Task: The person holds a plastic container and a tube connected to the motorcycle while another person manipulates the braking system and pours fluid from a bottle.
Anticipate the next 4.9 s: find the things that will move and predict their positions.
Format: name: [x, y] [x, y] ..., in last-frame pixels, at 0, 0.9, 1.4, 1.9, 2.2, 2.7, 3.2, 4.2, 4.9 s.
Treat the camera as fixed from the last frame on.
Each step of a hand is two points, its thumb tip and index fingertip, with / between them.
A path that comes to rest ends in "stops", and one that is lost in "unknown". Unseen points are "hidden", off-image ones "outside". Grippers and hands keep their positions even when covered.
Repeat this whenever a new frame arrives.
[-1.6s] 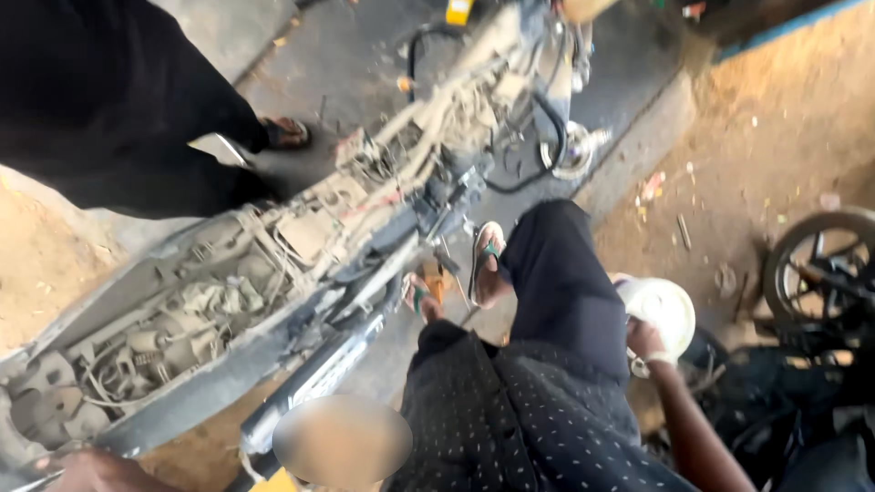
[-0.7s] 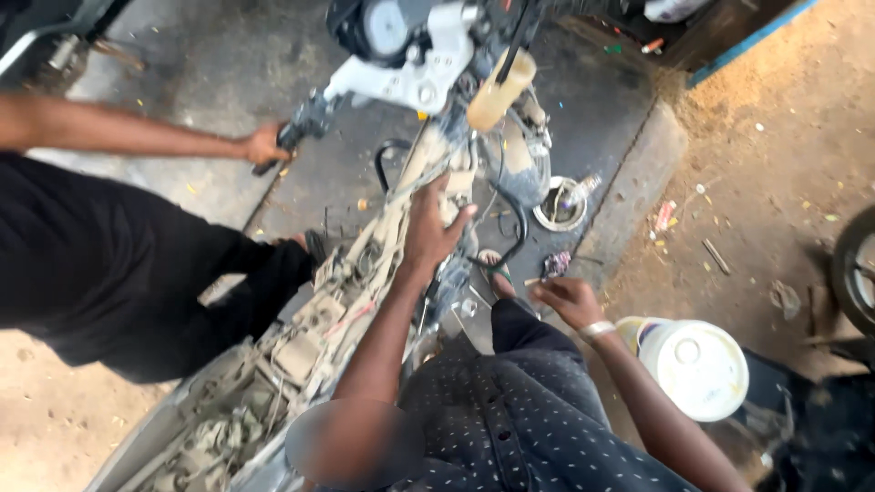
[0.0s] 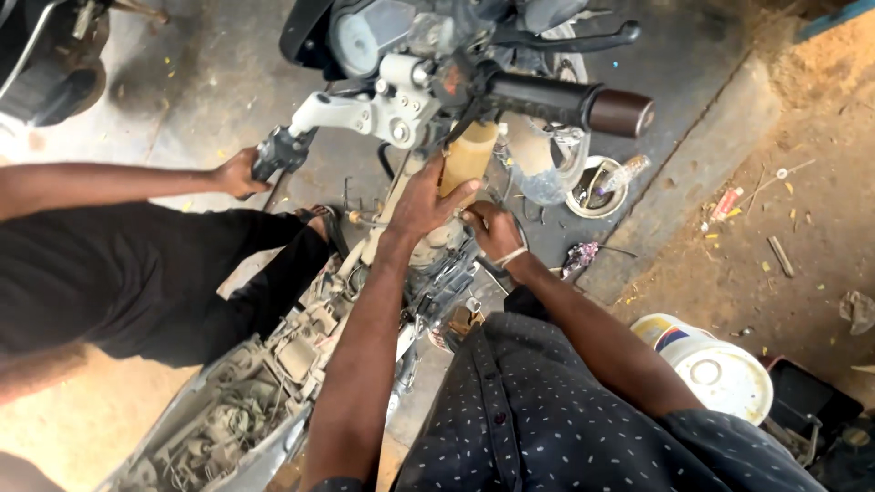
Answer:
yellowish plastic cylindrical container: [468, 159] [497, 140] [519, 139] [515, 141] [531, 114] [531, 114] [531, 114] [531, 114] [493, 130]
clear tube with orange inline filter: [355, 217] [355, 217] [355, 217] [357, 213] [356, 210] [359, 207] [348, 213] [325, 226] [313, 238]
left hand: [476, 184]/[455, 149] [502, 171]/[483, 136] [493, 194]/[463, 149] [475, 203]/[472, 188] [474, 200]/[470, 187] [494, 185]/[486, 174] [486, 184]/[477, 164] [480, 182]/[474, 162] [452, 195]/[449, 177]
right hand: [468, 215]/[468, 211] [504, 188]/[502, 186] [497, 163]/[507, 129] [500, 168]/[505, 127] [508, 169]/[535, 124] [387, 213]/[383, 197] [365, 214]/[356, 202] [474, 225]/[467, 213] [483, 132]/[493, 75]

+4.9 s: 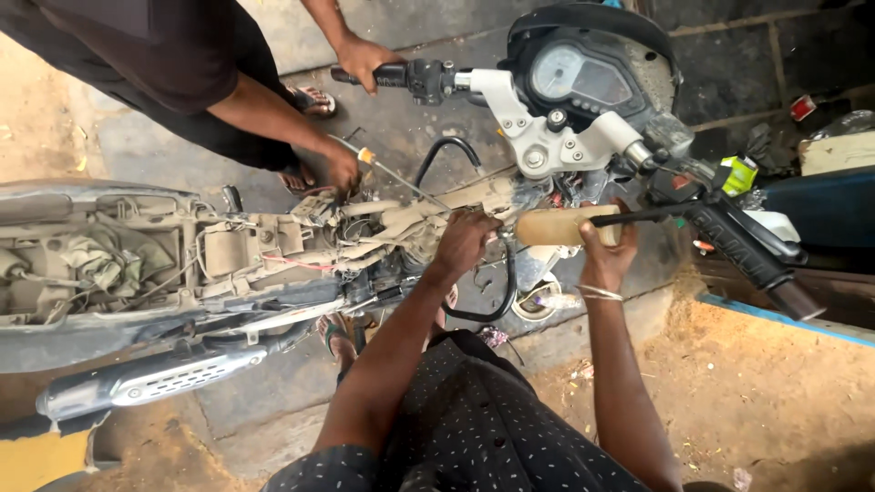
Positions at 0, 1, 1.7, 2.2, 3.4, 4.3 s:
yellowish plastic cylindrical container: [567, 227] [559, 262] [560, 264] [564, 270] [353, 112] outside
clear tube with orange inline filter: [366, 156] [348, 191] [348, 191] [348, 191] hidden [313, 95]
left hand: [488, 235]/[500, 222] [526, 278]/[543, 232] [525, 282]/[543, 233] [526, 284]/[549, 239] [361, 154]/[335, 89] [262, 62]/outside
right hand: [580, 224]/[615, 200] [689, 276]/[678, 258] [730, 275]/[737, 274] [657, 335]/[679, 345] [420, 256]/[425, 227] [418, 151]/[448, 98]

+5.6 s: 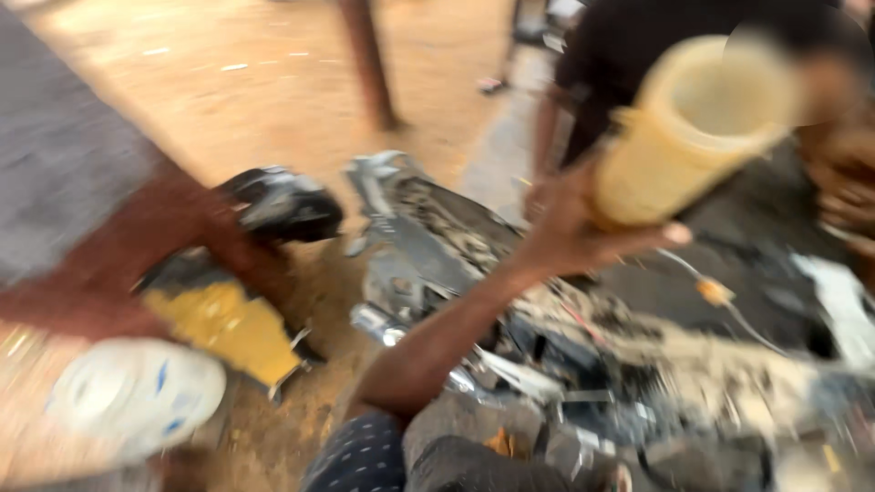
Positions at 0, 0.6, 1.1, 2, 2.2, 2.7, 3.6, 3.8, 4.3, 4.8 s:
yellowish plastic cylindrical container: [690, 130] [676, 213] [695, 373] outside outside outside hidden outside outside outside
clear tube with orange inline filter: [714, 291] [690, 398] outside outside outside outside outside outside hidden hidden
left hand: [678, 243]/[658, 160] [685, 332]/[713, 268] [697, 480]/[761, 427] outside outside outside outside outside outside outside
right hand: [817, 236]/[835, 237] [773, 455]/[782, 453] outside outside outside outside outside outside outside outside

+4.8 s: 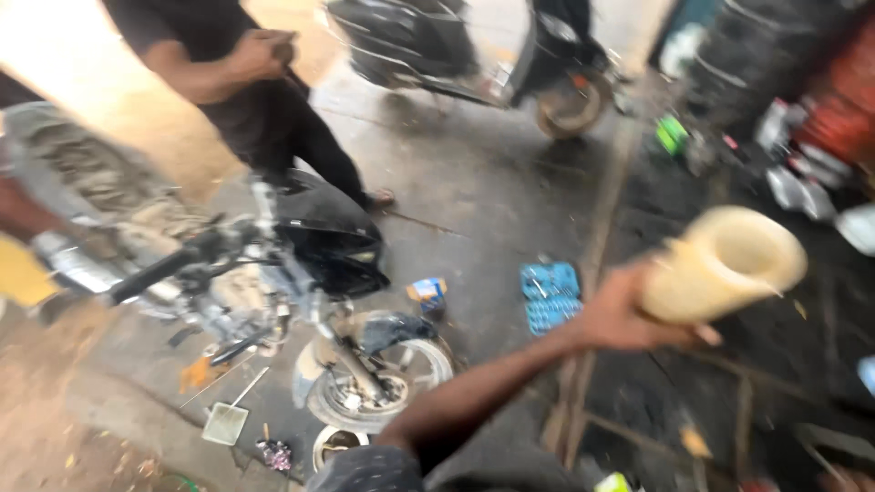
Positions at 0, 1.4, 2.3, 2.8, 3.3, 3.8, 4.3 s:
yellowish plastic cylindrical container: [720, 265] [800, 342] outside [701, 387] [652, 328] [637, 310] [648, 307]
clear tube with orange inline filter: hidden outside outside [597, 462] [589, 429] [587, 430] [574, 436]
left hand: [708, 341]/[701, 282] [774, 399]/[803, 372] outside [686, 451]/[695, 416] [643, 392]/[648, 362] [635, 376]/[638, 352] [639, 372]/[648, 347]
right hand: [746, 417]/[745, 415] outside outside outside [624, 468]/[610, 463] [631, 488]/[617, 475] outside/[605, 485]

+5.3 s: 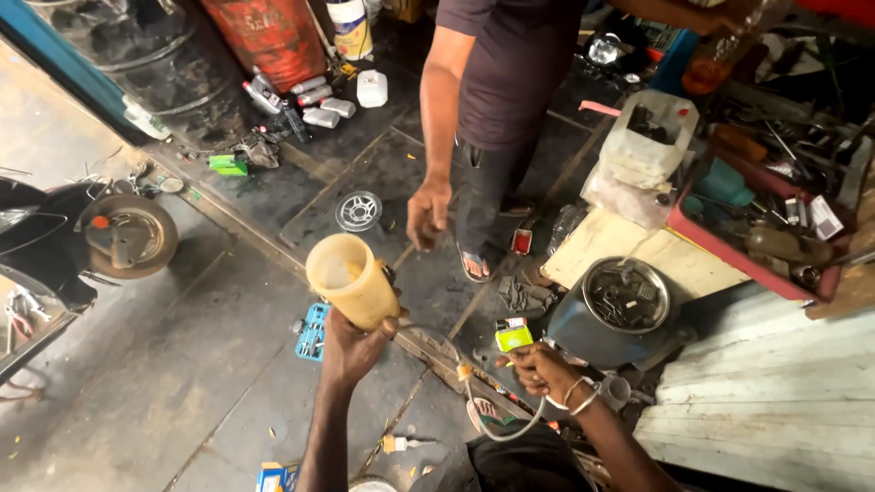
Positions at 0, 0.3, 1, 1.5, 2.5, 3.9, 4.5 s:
yellowish plastic cylindrical container: [353, 282] [356, 251] [359, 234] [326, 215] [413, 67] [533, 68] [506, 23]
clear tube with orange inline filter: [465, 372] [471, 354] [469, 350] [478, 333] [502, 291] [489, 181] [493, 180]
left hand: [397, 316]/[388, 284] [400, 295]/[397, 276] [404, 284]/[397, 262] [384, 284]/[389, 255] [460, 134]/[457, 111] [522, 112]/[533, 117] [516, 82]/[522, 88]
right hand: [514, 357]/[501, 365] [527, 348]/[512, 354] [521, 344]/[507, 351] [543, 328]/[528, 332] [564, 308]/[547, 307] [493, 190]/[493, 184] [505, 181]/[505, 170]

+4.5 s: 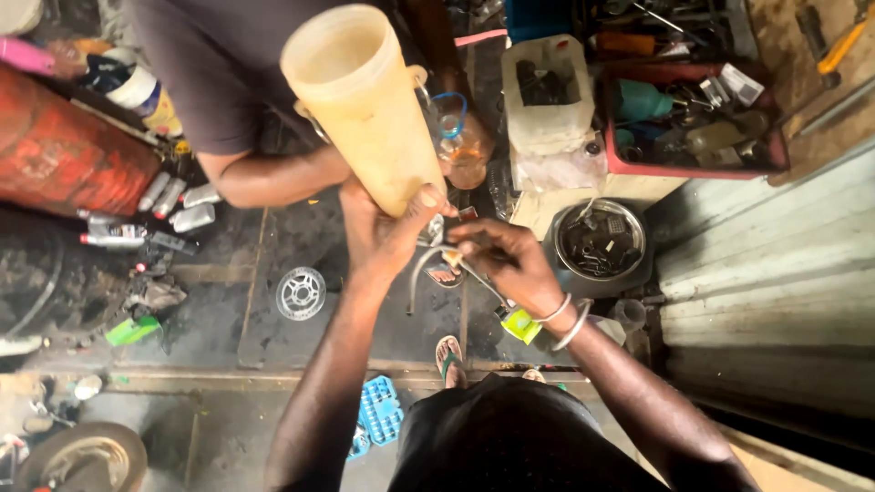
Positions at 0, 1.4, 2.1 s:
yellowish plastic cylindrical container: [365, 109] outside outside
clear tube with orange inline filter: [451, 257] [461, 229] [442, 219]
left hand: [436, 188]/[437, 170] outside/[0, 153] outside
right hand: [465, 251]/[455, 236] [549, 147]/[544, 129] [535, 180]/[518, 168]

